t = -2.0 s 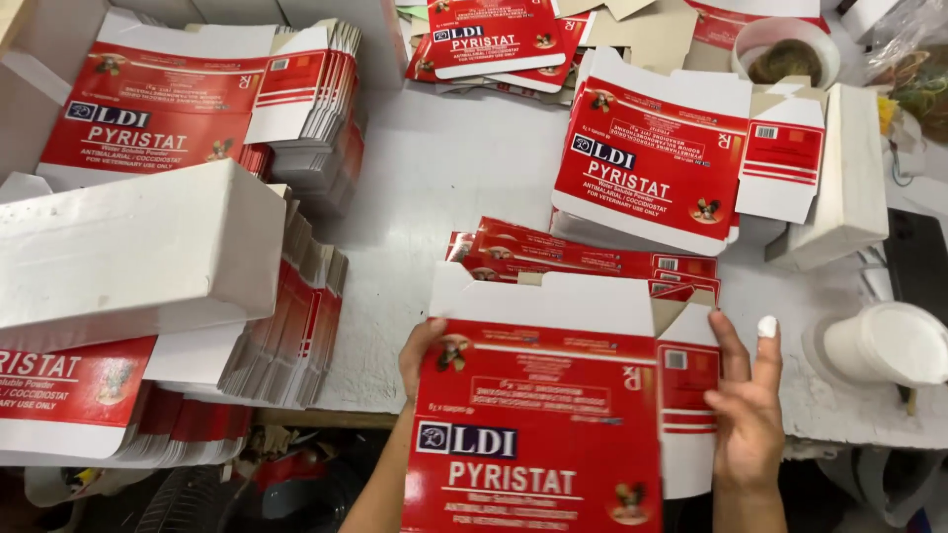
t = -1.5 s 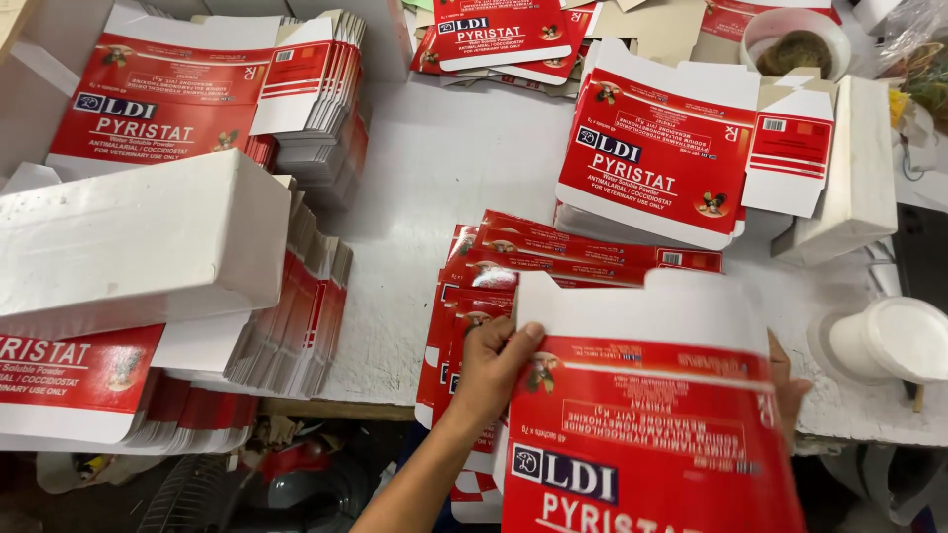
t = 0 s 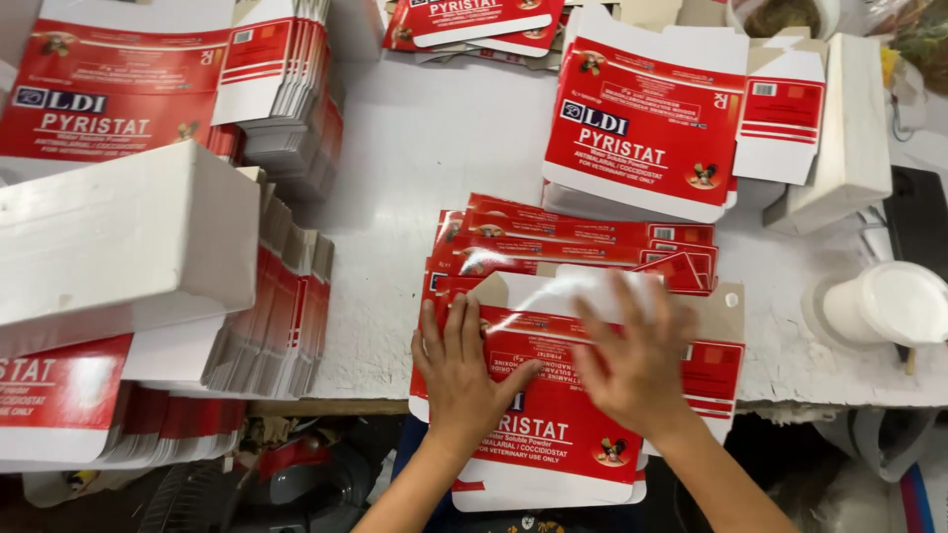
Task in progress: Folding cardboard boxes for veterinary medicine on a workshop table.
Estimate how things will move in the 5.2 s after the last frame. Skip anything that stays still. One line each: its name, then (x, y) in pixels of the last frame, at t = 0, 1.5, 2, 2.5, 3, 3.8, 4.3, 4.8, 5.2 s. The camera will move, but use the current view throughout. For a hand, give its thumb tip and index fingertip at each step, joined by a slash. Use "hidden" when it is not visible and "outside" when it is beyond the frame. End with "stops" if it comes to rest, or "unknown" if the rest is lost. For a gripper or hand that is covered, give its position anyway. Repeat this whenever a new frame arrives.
red and white Pyristat carton: (570, 378) (579, 418) (567, 376) (577, 393) (563, 400) (558, 378) hidden hidden hidden
red and white Pyristat carton: (659, 118) (659, 118) (659, 118) (659, 118) (659, 118) (680, 131) (592, 391) (623, 423) (622, 426)
left hand: (537, 365)/(470, 300) (487, 328)/(490, 333) (552, 347)/(481, 274) (549, 361)/(471, 281) (536, 352)/(480, 305) (587, 373)/(591, 316) (471, 325)/(497, 328) (513, 313)/(519, 300) (514, 314)/(524, 338)
right hand: (580, 344)/(579, 296) (703, 317)/(717, 269) (620, 314)/(613, 274) (745, 354)/(828, 325) (695, 332)/(716, 289) (718, 200)/(718, 149) (792, 349)/(890, 263) (748, 348)/(758, 283) (758, 340)/(712, 296)

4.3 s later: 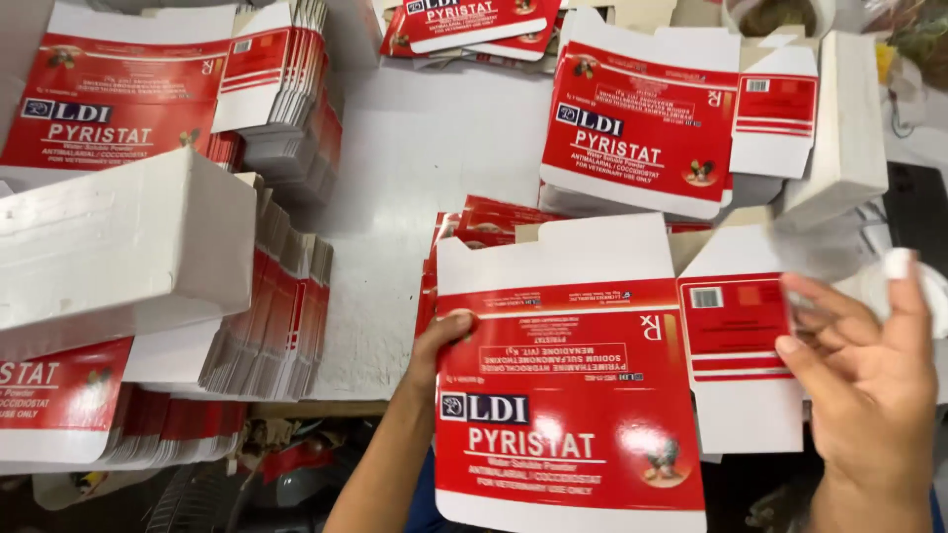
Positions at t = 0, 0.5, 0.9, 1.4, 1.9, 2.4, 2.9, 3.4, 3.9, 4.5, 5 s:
red and white Pyristat carton: (585, 378) (618, 408) (617, 412) (555, 369) (565, 368) (563, 372) (560, 372) (570, 394) (621, 406) (554, 365) (559, 356)
left hand: (465, 315)/(491, 317) (506, 302)/(512, 289) (507, 303)/(517, 326) (465, 325)/(450, 274) (520, 353)/(464, 287) (520, 348)/(458, 290) (523, 350)/(460, 299) (495, 359)/(500, 295) (566, 324)/(565, 295) (510, 319)/(490, 284) (560, 351)/(500, 276)
right hand: (785, 331)/(882, 242) (741, 331)/(751, 266) (752, 324)/(706, 281) (685, 342)/(742, 265) (686, 334)/(718, 285) (529, 327)/(504, 280) (589, 314)/(584, 265) (738, 316)/(832, 259) (757, 350)/(802, 303) (605, 276)/(616, 229) (586, 300)/(595, 233)

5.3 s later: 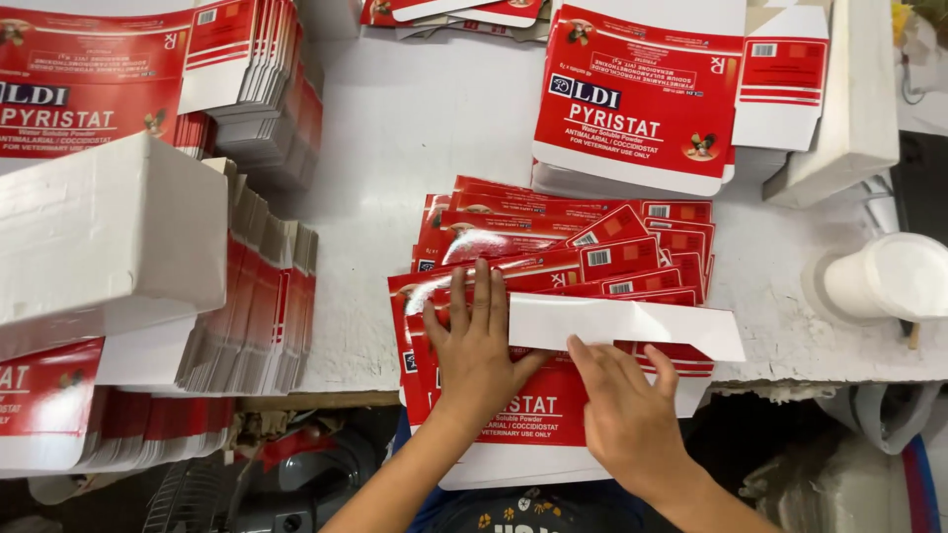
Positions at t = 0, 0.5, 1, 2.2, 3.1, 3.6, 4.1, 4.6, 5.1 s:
red and white Pyristat carton: (551, 370) (569, 413) (561, 378) (564, 372) (566, 338) (566, 338) hidden hidden hidden
red and white Pyristat carton: (655, 92) (655, 92) (655, 92) (655, 92) (710, 21) (652, 58) (596, 335) (540, 348) (616, 408)
left hand: (552, 351)/(493, 272) (549, 388)/(486, 310) (529, 336)/(438, 242) (582, 387)/(569, 317) (571, 353)/(571, 306) (570, 354)/(568, 304) (475, 296)/(502, 300) (424, 315)/(441, 294) (506, 294)/(511, 325)
right hand: (603, 385)/(594, 335) (759, 343)/(763, 286) (696, 308)/(783, 267) (660, 229)/(709, 159) (897, 94)/(895, 63) (681, 125)/(682, 76) (768, 292)/(810, 206) (716, 345)/(770, 258) (796, 340)/(742, 318)

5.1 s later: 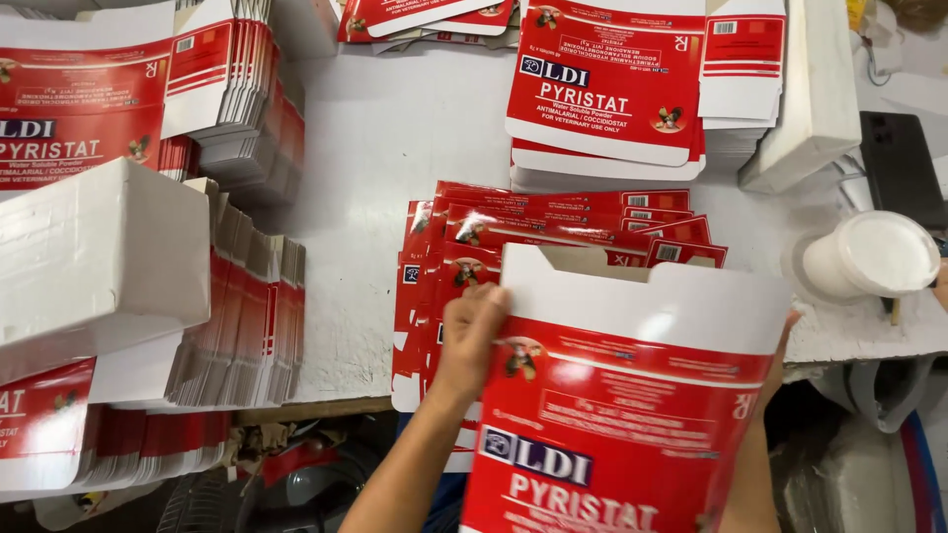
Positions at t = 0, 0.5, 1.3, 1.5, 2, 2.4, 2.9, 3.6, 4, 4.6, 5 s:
red and white Pyristat carton: (615, 407) (556, 390) (567, 365) (564, 356) (568, 347) (568, 347) (568, 347) (569, 351) (568, 351) (629, 388) (587, 389)
left hand: (499, 299)/(505, 329) (443, 279)/(457, 300) (538, 351)/(474, 261) (538, 349)/(475, 267) (537, 347)/(470, 269) (539, 348)/(472, 270) (540, 347)/(473, 274) (536, 340)/(468, 275) (535, 341)/(467, 279) (524, 310)/(533, 263) (478, 312)/(486, 300)
right hand: (792, 331)/(737, 311) (812, 327)/(732, 305) (705, 325)/(811, 275) (718, 313)/(820, 254) (845, 291)/(906, 267) (879, 308)/(921, 280) (717, 307)/(751, 250) (549, 313)/(535, 267) (546, 307)/(534, 271) (787, 287)/(862, 225) (701, 297)/(732, 238)

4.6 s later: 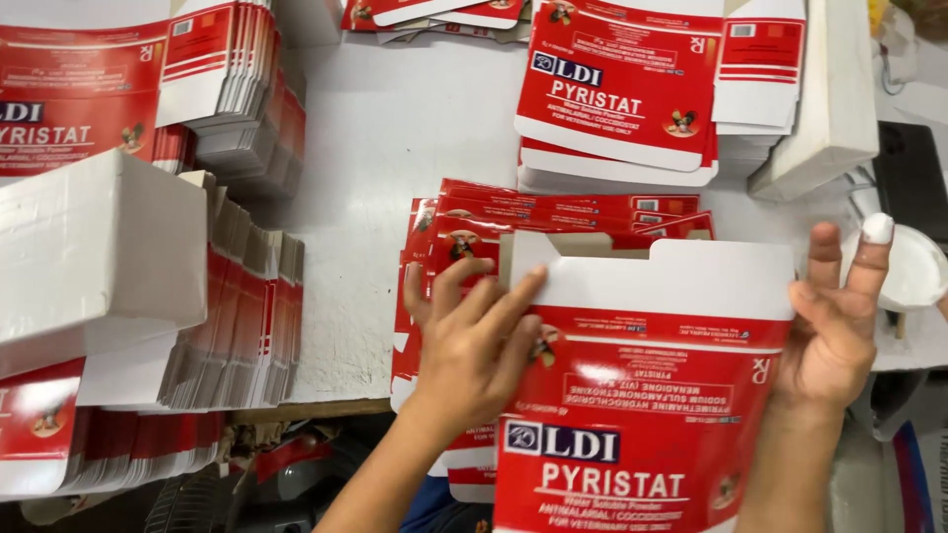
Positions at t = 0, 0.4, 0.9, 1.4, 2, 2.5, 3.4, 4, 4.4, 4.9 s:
red and white Pyristat carton: (630, 397) (589, 401) (551, 361) (554, 359) (604, 411) (551, 388) (532, 384) (532, 384) (532, 384) hidden
red and white Pyristat carton: (634, 68) (634, 68) (634, 68) (634, 68) (634, 68) (634, 68) (634, 68) (637, 65) (588, 269) (557, 358)
left hand: (524, 318)/(534, 268) (476, 318)/(483, 305) (489, 312)/(473, 279) (549, 340)/(486, 266) (564, 355)/(504, 275) (559, 375)/(551, 322) (588, 365)/(571, 295) (585, 368)/(569, 304) (449, 298)/(513, 271) (433, 287)/(450, 290)
right hand: (792, 295)/(870, 233) (706, 305)/(741, 246) (615, 261)/(609, 212) (601, 351)/(597, 319) (772, 313)/(783, 255) (669, 282)/(735, 232) (604, 186)/(604, 94) (641, 131)/(616, 76) (658, 357)/(638, 291) (755, 334)/(856, 236)

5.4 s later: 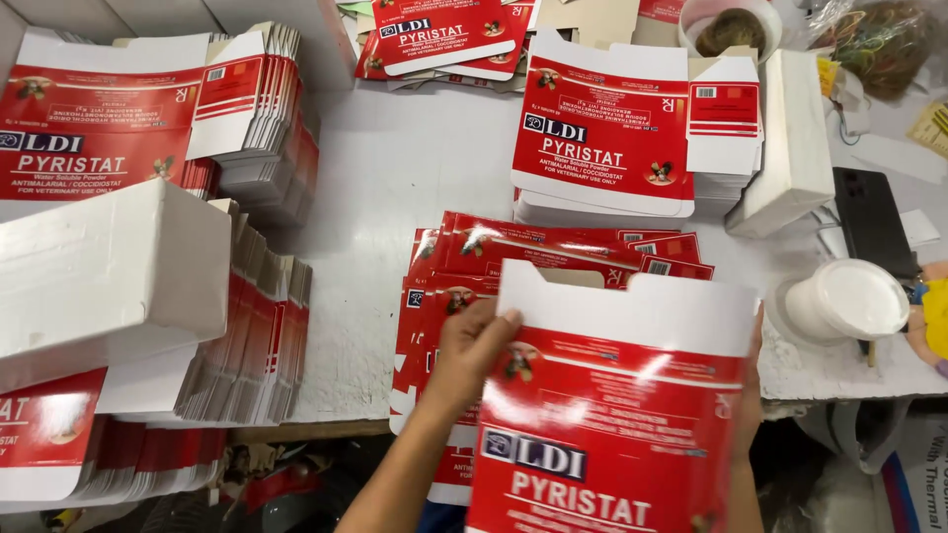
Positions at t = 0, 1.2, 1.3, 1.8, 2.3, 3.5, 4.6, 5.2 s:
red and white Pyristat carton: (610, 415) (556, 393) (551, 391) (552, 390) (555, 387) (577, 417) (556, 391) (544, 382)
left hand: (510, 315)/(514, 328) (501, 344)/(476, 294) (522, 365)/(478, 300) (531, 373)/(477, 304) (524, 370)/(469, 307) (491, 336)/(494, 332) (544, 381)/(463, 298) (529, 352)/(469, 276)
right hand: (749, 332)/(701, 294) (691, 366)/(743, 301) (695, 357)/(752, 304) (689, 349)/(701, 314) (499, 340)/(483, 310) (699, 336)/(726, 295) (742, 348)/(808, 310) (660, 311)/(711, 275)

